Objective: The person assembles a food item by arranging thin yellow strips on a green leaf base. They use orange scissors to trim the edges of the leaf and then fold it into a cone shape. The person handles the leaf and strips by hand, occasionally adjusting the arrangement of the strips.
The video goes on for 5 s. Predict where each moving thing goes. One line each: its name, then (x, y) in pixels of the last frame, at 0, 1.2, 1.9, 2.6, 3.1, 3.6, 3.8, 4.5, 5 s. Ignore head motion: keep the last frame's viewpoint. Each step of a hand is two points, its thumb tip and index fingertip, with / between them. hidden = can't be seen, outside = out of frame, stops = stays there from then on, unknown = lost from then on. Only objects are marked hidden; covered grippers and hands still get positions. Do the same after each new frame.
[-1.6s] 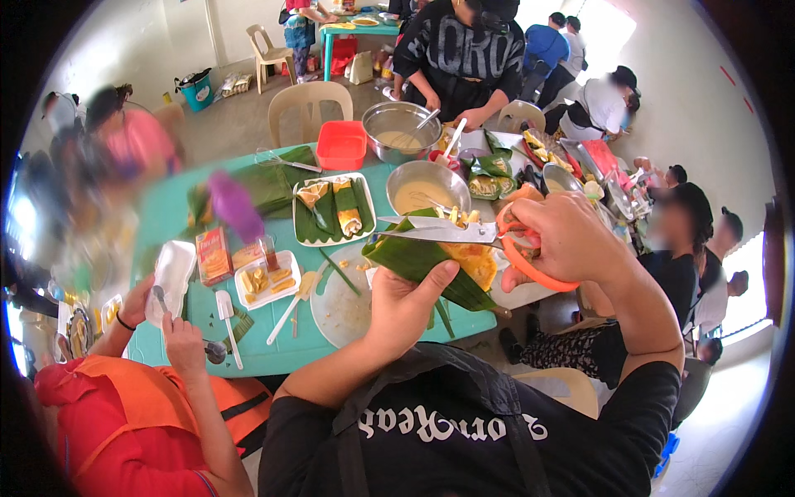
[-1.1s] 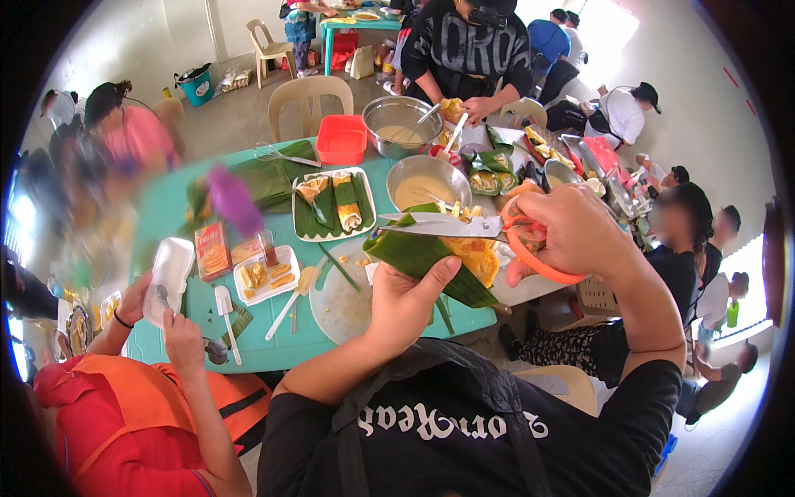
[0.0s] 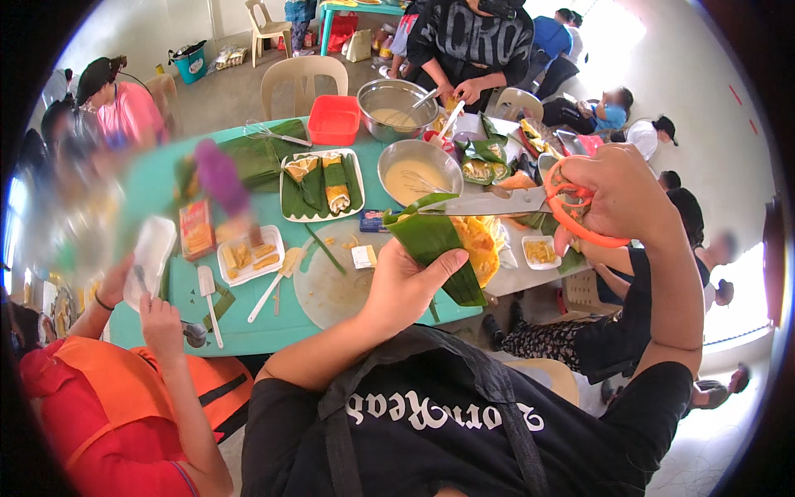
green leaf wrap with crepe and yellow strips: (447, 247) hidden (463, 257) (462, 257) (460, 255) (462, 256) stops
right hand: (566, 215)/(582, 188) (571, 253)/(593, 188) (572, 239)/(597, 187) (573, 246)/(596, 185) (568, 252)/(591, 184) (572, 229)/(586, 184) (576, 222)/(584, 189) (567, 256)/(602, 193) (573, 228)/(593, 189)

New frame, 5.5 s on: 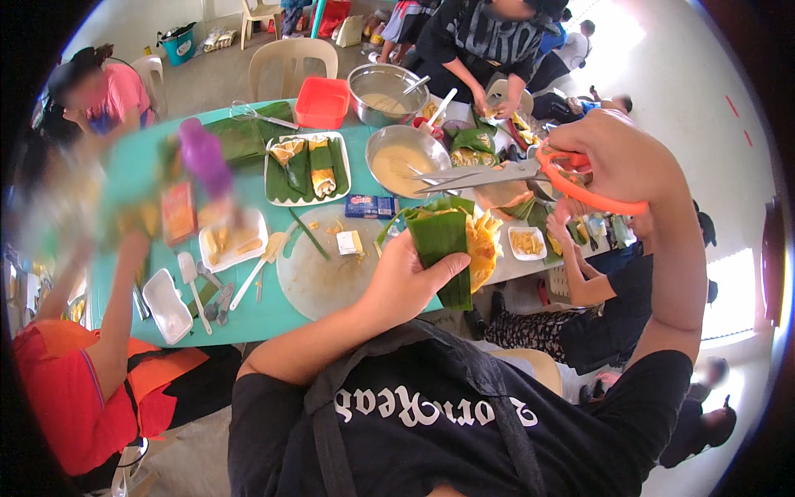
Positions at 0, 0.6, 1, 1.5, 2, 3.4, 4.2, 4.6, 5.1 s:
orange-handled scissors: (527, 169) (501, 184) (477, 191) (475, 192) (467, 189) (370, 168) (371, 128) (460, 117) (509, 213)
green leaf wrap with crepe and yellow strips: (453, 246) (465, 269) (464, 272) (465, 268) (461, 263) (453, 256) (449, 254) (408, 215) (381, 153)
left hand: (467, 259)/(466, 232) (467, 285)/(474, 251) (466, 289)/(474, 259) (468, 285)/(474, 254) (464, 280)/(472, 252) (458, 267)/(460, 241) (456, 263)/(458, 234) (407, 220)/(406, 192) (354, 162)/(362, 124)
right hand: (557, 225)/(573, 160) (536, 219)/(520, 174) (518, 224)/(501, 179) (512, 220)/(501, 185) (505, 213)/(495, 186) (415, 211)/(402, 193) (407, 171)/(400, 152) (446, 143)/(454, 137) (469, 237)/(476, 230)

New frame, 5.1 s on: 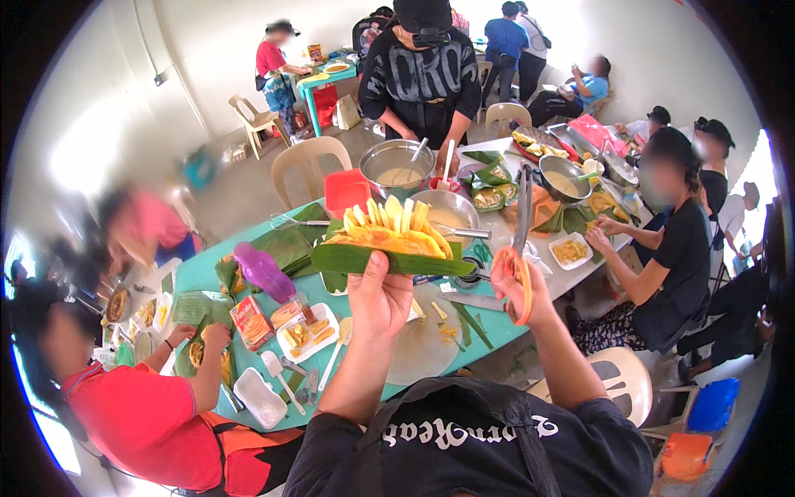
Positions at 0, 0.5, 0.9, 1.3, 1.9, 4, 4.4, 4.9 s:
orange-handled scissors: (519, 242) (518, 240) (551, 222) (560, 216) (517, 249) (466, 267) (469, 264) (475, 269)
green leaf wrap with crepe and yellow strips: (391, 242) (407, 244) (464, 239) (477, 238) (431, 222) (420, 228) (415, 228) (425, 229)
left hand: (373, 256)/(371, 224) (390, 259)/(381, 223) (449, 256)/(435, 222) (479, 257)/(455, 225) (431, 235)/(406, 207) (413, 239)/(404, 205) (413, 239)/(400, 207) (421, 240)/(407, 207)
right hand: (493, 276)/(497, 268) (470, 286)/(483, 257) (504, 254)/(516, 230) (517, 245)/(527, 224) (486, 294)/(490, 272) (452, 308)/(452, 287) (458, 307)/(457, 291) (463, 309)/(466, 293)

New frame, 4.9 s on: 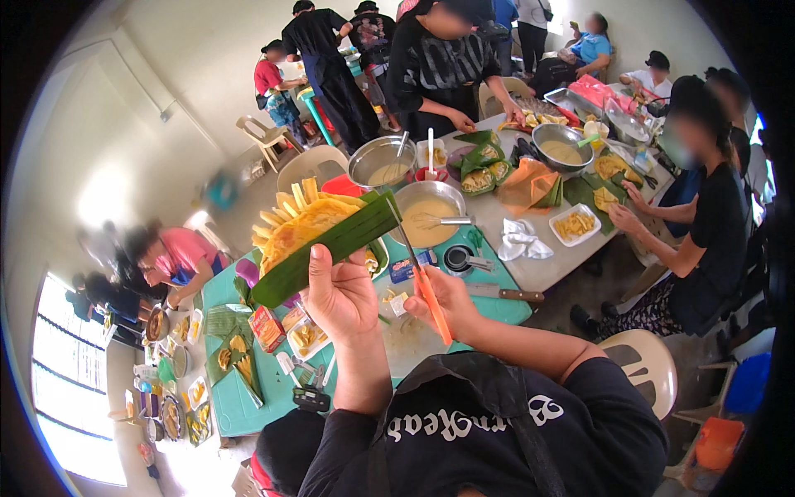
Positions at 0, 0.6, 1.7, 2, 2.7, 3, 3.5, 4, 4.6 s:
orange-handled scissors: (416, 263) (419, 262) (432, 263) (437, 263) (442, 265) (444, 268) (443, 272) (447, 263) (478, 303)
green leaf wrap with crepe and yellow strips: (318, 240) (321, 240) (326, 238) (328, 236) (332, 236) (332, 240) (334, 244) (332, 246) (338, 275)
left hand: (311, 251)/(301, 223) (315, 252)/(303, 227) (325, 250)/(305, 224) (325, 247)/(304, 222) (331, 249)/(309, 222) (330, 253)/(307, 225) (332, 260)/(311, 229) (331, 261)/(310, 231) (339, 288)/(327, 264)
right hand: (400, 306)/(415, 288) (408, 307)/(423, 290) (418, 307)/(443, 289) (425, 303)/(451, 285) (429, 308)/(458, 289) (431, 307)/(457, 287) (432, 313)/(452, 290) (435, 297)/(459, 286) (485, 318)/(490, 304)

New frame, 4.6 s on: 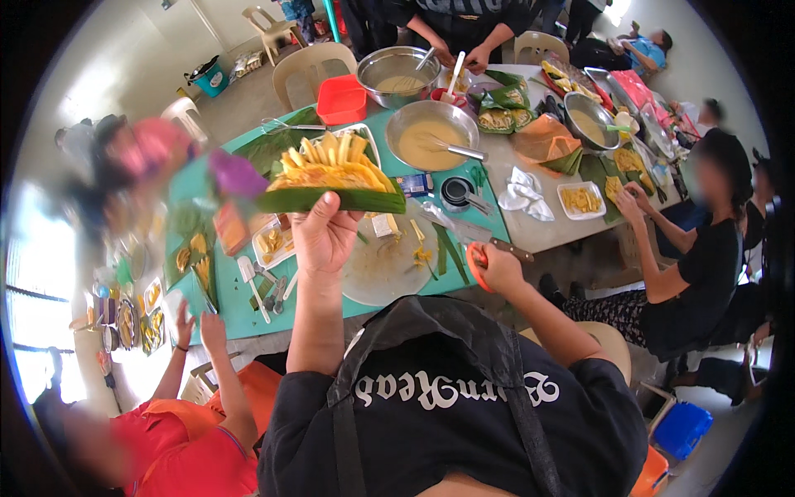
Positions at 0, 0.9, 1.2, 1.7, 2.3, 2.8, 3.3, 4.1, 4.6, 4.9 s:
orange-handled scissors: (470, 245) (449, 244) (452, 243) (451, 241) (452, 242) (472, 258) stops
green leaf wrap with crepe and yellow strips: (330, 180) (348, 219) (347, 218) (353, 204) (381, 185) (448, 170) (513, 172) (545, 194) stops
left hand: (329, 197)/(319, 165) (344, 234)/(340, 195) (338, 237)/(339, 197) (329, 215)/(340, 175) (357, 196)/(369, 161) (424, 176)/(433, 146) (499, 179)/(505, 152) (539, 203)/(539, 177) (534, 209)/(531, 178) (536, 208)/(532, 179)
right hand: (472, 263)/(480, 250) (460, 255)/(465, 243) (458, 250)/(464, 238) (467, 274)/(471, 267) (471, 273)/(474, 265) (508, 255)/(509, 248) (558, 226)/(553, 215) (552, 236)/(573, 205) (551, 225)/(568, 206) (552, 220)/(568, 203)

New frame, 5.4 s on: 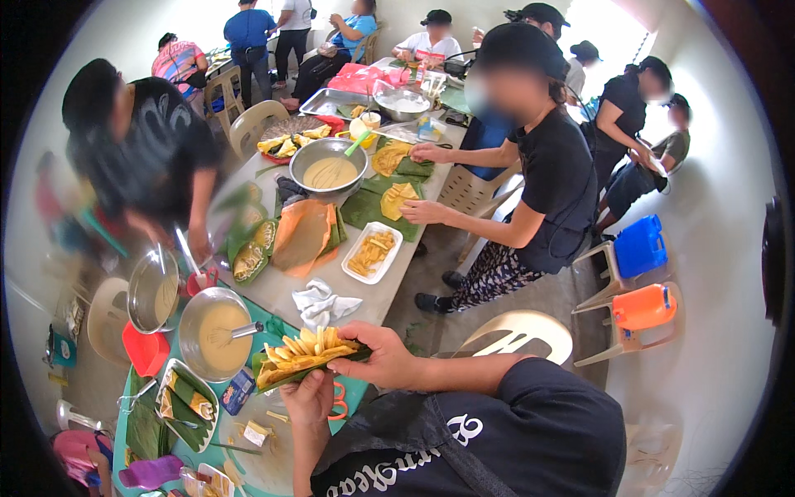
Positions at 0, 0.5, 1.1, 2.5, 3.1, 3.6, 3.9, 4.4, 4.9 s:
green leaf wrap with crepe and yellow strips: (308, 357) (318, 350) (309, 387) (307, 494) (262, 460) outside outside outside outside
left hand: (318, 376)/(292, 343) (322, 370)/(307, 340) (310, 406)/(293, 372) outside/(297, 479) (272, 467)/(242, 448) outside outside outside outside
right hand: (333, 367)/(332, 340) (343, 364)/(343, 336) (385, 394)/(364, 367) (469, 490)/(444, 462) (484, 483)/(464, 461) (494, 454)/(466, 439) (440, 446)/(414, 439) (291, 423)/(285, 416) (277, 404)/(273, 391)

